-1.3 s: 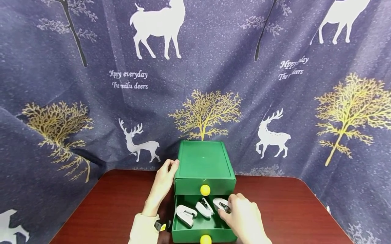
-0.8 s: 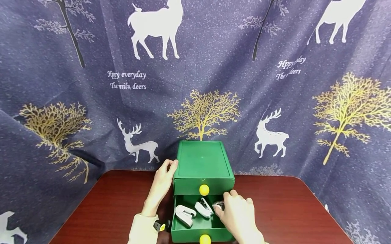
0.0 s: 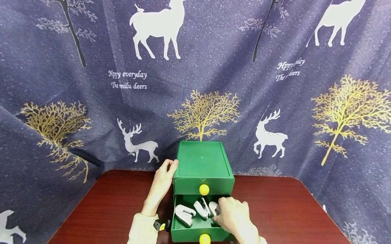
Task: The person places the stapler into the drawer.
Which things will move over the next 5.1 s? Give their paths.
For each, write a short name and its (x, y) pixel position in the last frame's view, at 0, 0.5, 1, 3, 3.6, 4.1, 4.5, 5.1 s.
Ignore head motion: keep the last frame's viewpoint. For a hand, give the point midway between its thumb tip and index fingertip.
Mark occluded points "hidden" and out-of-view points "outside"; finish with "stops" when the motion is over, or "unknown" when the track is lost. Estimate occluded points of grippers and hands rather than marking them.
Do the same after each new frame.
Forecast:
green drawer with yellow knob: (203, 223) (203, 223) (203, 223) hidden (203, 213) (203, 207) (202, 204) (202, 201)
right hand: (218, 218) (215, 213) (217, 206) unknown

